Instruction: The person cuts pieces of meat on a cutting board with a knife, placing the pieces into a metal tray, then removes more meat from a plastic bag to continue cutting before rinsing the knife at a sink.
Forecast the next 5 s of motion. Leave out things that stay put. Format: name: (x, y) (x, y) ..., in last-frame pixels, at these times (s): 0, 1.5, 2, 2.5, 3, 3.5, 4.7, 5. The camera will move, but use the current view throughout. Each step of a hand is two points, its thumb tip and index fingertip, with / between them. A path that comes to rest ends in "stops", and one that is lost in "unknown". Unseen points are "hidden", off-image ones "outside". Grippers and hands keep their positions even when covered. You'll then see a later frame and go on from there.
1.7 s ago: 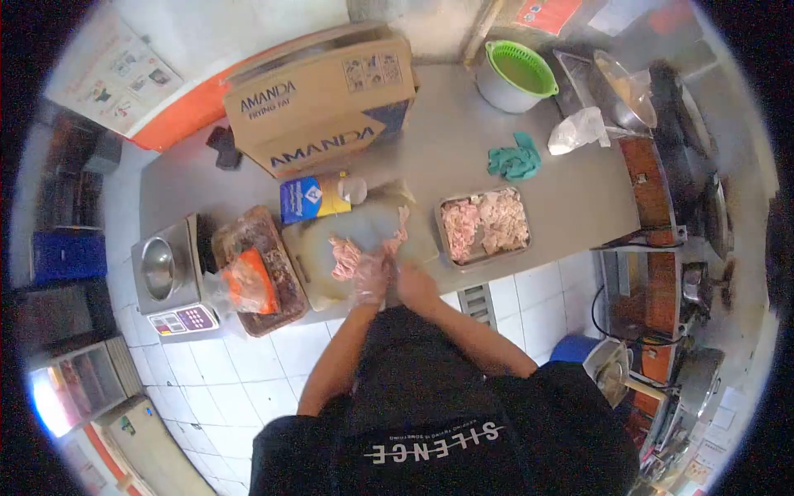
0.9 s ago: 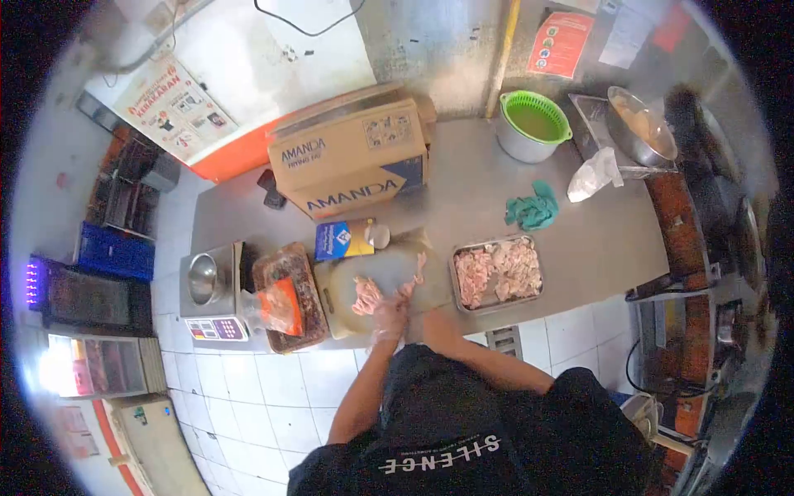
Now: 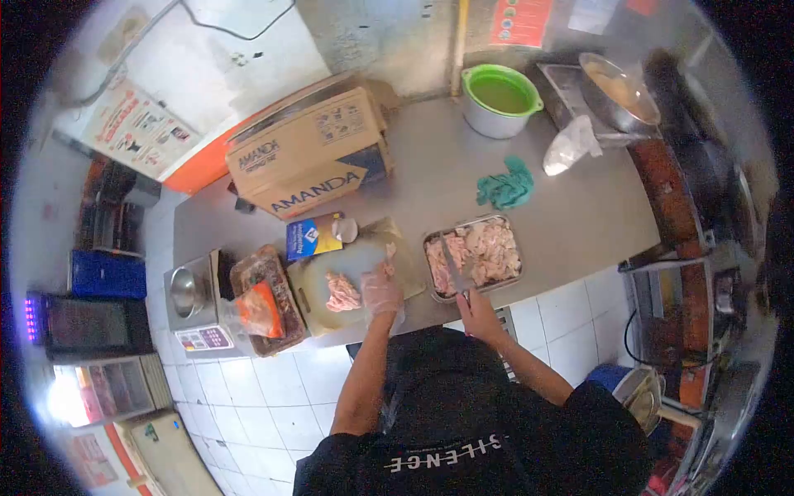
kitchen knife: (453, 269) (438, 250) (415, 254) (402, 265) (384, 292) stops
broad flap of raw meat: hidden (341, 291) (355, 272) (378, 262) (326, 265) (345, 290) (374, 280) (376, 280)
left hand: (391, 275)/(382, 268) (338, 291)/(330, 294) (342, 271)/(348, 268) (369, 272)/(368, 265) (338, 261)/(332, 261) (332, 285)/(333, 288) (366, 293)/(359, 285) (379, 285)/(375, 277)
right hand: (459, 297)/(468, 297) (444, 274)/(448, 272) (424, 283)/(433, 281) (409, 291)/(423, 292) (398, 318)/(408, 312) (398, 310)/(407, 306) (400, 306)/(404, 289) (405, 311)/(390, 286)

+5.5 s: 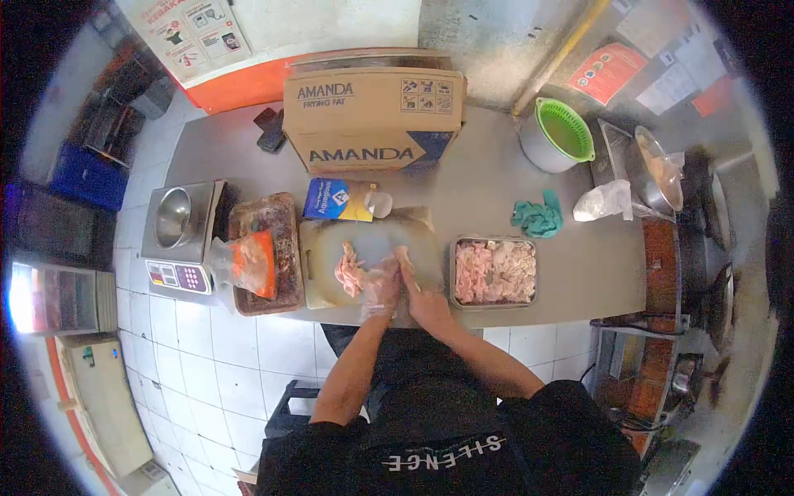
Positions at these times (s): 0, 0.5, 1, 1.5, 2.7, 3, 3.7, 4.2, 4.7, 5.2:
kitchen knife: (407, 275) (413, 280) (418, 285) (419, 286) (415, 285) (418, 286) (410, 275) (431, 281) (422, 288) (418, 283)
broad flap of raw meat: (397, 264) (398, 268) (397, 268) (396, 268) (394, 269) (393, 268) (391, 268) (399, 277) (399, 275) (396, 244)
left hand: (400, 270)/(397, 263) (397, 273)/(396, 267) (398, 275)/(393, 265) (411, 286)/(406, 282) (412, 290)/(409, 281) (410, 290)/(406, 279) (408, 291)/(406, 284) (400, 265)/(386, 259) (389, 268)/(382, 266) (402, 236)/(400, 235)
right hand: (416, 297)/(408, 267) (426, 308)/(417, 277) (431, 314)/(421, 286) (435, 323)/(426, 294) (433, 314)/(420, 286) (434, 320)/(425, 293) (422, 300)/(415, 270) (442, 317)/(439, 288) (431, 320)/(427, 290) (427, 311)/(424, 281)

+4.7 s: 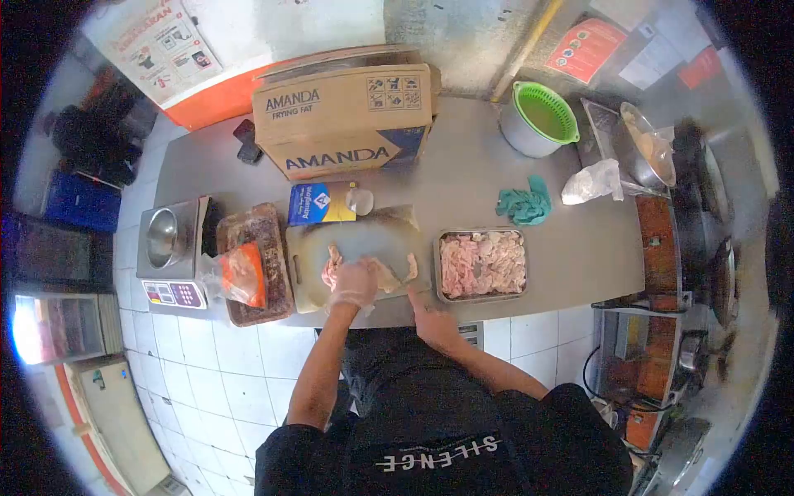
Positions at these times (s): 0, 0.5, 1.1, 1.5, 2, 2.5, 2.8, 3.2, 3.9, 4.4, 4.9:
kitchen knife: (408, 286) (404, 282) (400, 281) (391, 272) (387, 277) (384, 274) (383, 272) (391, 281) (396, 284) (413, 296) (416, 303)
broad flap of raw meat: (383, 275) (371, 246) (376, 276) (374, 275) (379, 265) (384, 271) (375, 271) (378, 273) (376, 272) stops
left hand: (373, 269)/(366, 268) (375, 238)/(376, 237) (361, 273)/(343, 261) (361, 287)/(351, 276) (378, 275)/(377, 271) (371, 270)/(356, 262) (378, 279)/(370, 268) (370, 281)/(356, 269) (380, 277)/(377, 271) (384, 283)/(383, 278) (385, 286)/(381, 280)
right hand: (420, 317)/(413, 288) (415, 309)/(409, 280) (410, 305)/(418, 299) (402, 298)/(413, 302) (394, 293)/(400, 290) (408, 316)/(411, 312) (402, 303)/(407, 296) (404, 305)/(408, 304) (406, 299)/(412, 295) (418, 309)/(424, 306) (424, 314)/(428, 309)

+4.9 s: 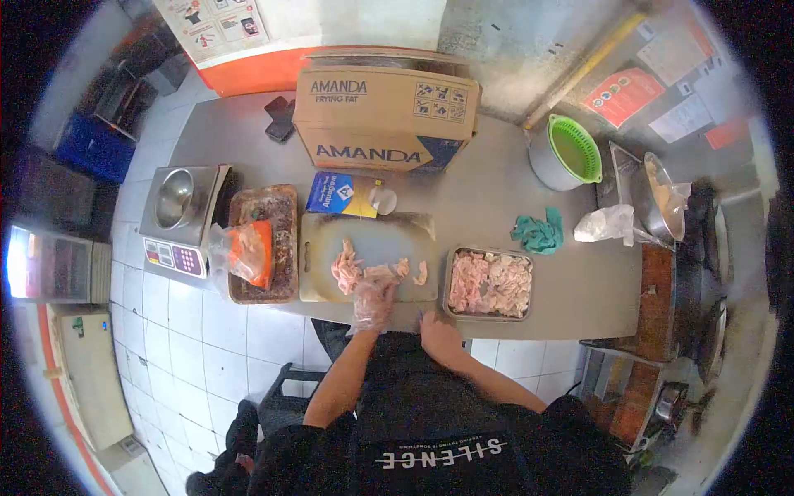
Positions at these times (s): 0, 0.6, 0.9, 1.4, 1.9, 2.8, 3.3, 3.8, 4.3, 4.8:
kitchen knife: (421, 311) (406, 290) (406, 291) (410, 296) (388, 308) (278, 355) (127, 386) (100, 383) (58, 327) (42, 240)
broad flap of raw meat: (381, 273) (378, 273) (378, 272) (376, 278) (357, 295) (286, 354) hidden hidden hidden hidden
left hand: (394, 289)/(391, 283) (389, 283)/(383, 280) (384, 268)/(376, 264) (374, 277)/(368, 270) (367, 289)/(389, 275) (245, 387)/(262, 338) (120, 405)/(121, 379) (95, 384)/(98, 377) (54, 327)/(55, 322) (42, 247)/(45, 238)
right hand: (427, 323)/(431, 319) (410, 302)/(415, 300) (414, 307)/(417, 302) (420, 316)/(427, 318) (416, 341)/(415, 361) (311, 370)/(319, 395) (145, 391)/(148, 404) (107, 374)/(107, 384) (61, 316)/(60, 322) (46, 237)/(43, 244)

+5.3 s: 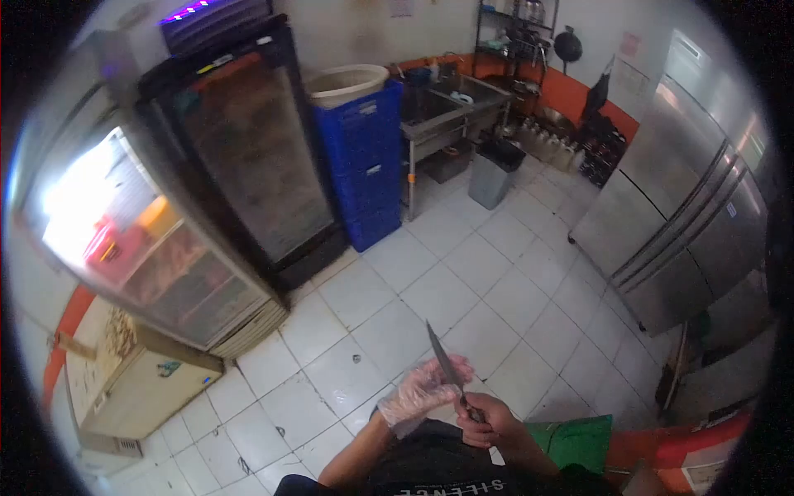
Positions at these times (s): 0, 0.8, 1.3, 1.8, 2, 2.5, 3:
kitchen knife: (447, 363) (504, 137) (478, 85) (482, 97) (482, 93) (464, 84) (464, 82)
dark rectangular sharpening stone: hidden hidden hidden hidden (371, 104) (369, 102) (407, 100)
left hand: (456, 392)/(461, 360) (458, 133)/(460, 138) (426, 88)/(425, 91) (380, 99)/(382, 104) (375, 100)/(377, 106) (369, 97)/(372, 103) (407, 99)/(408, 107)
right hand: (473, 394)/(468, 416) (500, 145)/(496, 150) (479, 91)/(484, 95) (483, 100)/(488, 102) (481, 95)/(485, 97) (467, 85)/(471, 89) (467, 84)/(471, 86)

